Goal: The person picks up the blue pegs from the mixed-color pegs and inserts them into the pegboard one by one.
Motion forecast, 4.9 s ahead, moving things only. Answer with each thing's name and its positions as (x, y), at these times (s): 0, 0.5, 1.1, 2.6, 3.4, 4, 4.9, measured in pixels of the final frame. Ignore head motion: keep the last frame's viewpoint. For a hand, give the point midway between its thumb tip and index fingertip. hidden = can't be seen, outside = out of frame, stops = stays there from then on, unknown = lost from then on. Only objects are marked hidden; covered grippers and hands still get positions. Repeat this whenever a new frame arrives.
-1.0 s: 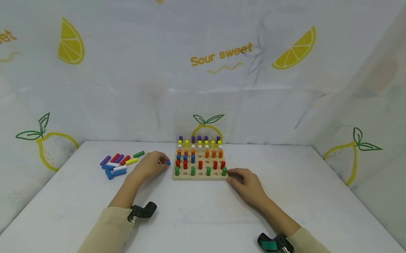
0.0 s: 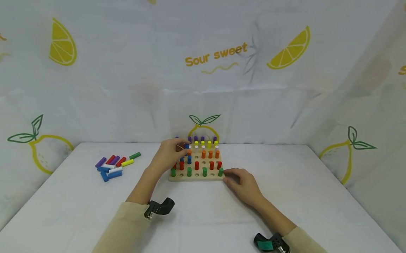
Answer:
blue peg: (187, 147) (197, 151) (196, 157) stops
left hand: (194, 148) (202, 149) (203, 154) (203, 159) (196, 156) (161, 158) (123, 173)

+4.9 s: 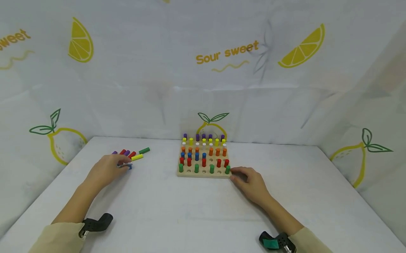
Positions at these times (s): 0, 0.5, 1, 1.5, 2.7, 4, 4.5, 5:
blue peg: (128, 167) (131, 167) (146, 165) (158, 158) (201, 145) (212, 155) stops
left hand: (133, 167) (138, 170) (153, 168) (166, 160) (209, 148) (219, 152) stops

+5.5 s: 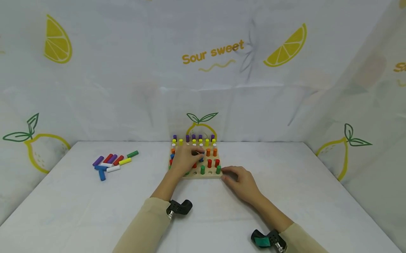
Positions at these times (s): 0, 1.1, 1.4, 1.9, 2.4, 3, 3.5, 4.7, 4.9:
left hand: (209, 154) (208, 156) (208, 157) (199, 155) (165, 156) (116, 163) (108, 170) (105, 175) (106, 172)

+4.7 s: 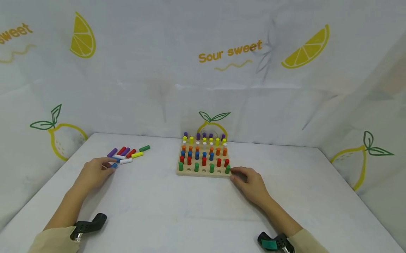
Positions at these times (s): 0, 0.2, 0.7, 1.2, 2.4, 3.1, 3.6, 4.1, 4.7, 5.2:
blue peg: (114, 166) (114, 163) (124, 155) (155, 143) (213, 144) (220, 150) (219, 153) stops
left hand: (118, 167) (119, 164) (131, 157) (160, 144) (220, 142) (227, 148) (227, 152) (226, 153) (226, 155) (224, 156)

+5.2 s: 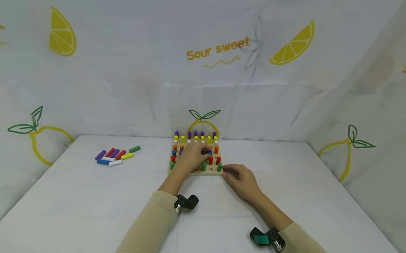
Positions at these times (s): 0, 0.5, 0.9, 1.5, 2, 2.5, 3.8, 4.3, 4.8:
blue peg: (103, 162) (103, 162) (103, 162) (103, 162) (102, 163) (100, 166) (118, 159) (143, 151) (179, 144)
left hand: (216, 155) (198, 149) (164, 148) (117, 154) (109, 161) (105, 165) (126, 158) (150, 152) (185, 145)

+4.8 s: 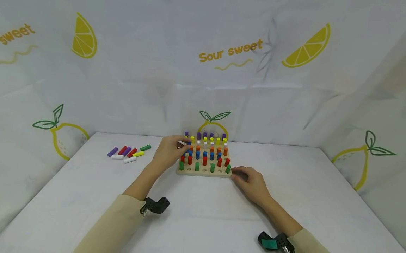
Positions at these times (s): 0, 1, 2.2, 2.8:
blue peg: (189, 144) (225, 148) (227, 154) (226, 156)
left hand: (195, 145) (232, 148) (234, 155) (232, 155)

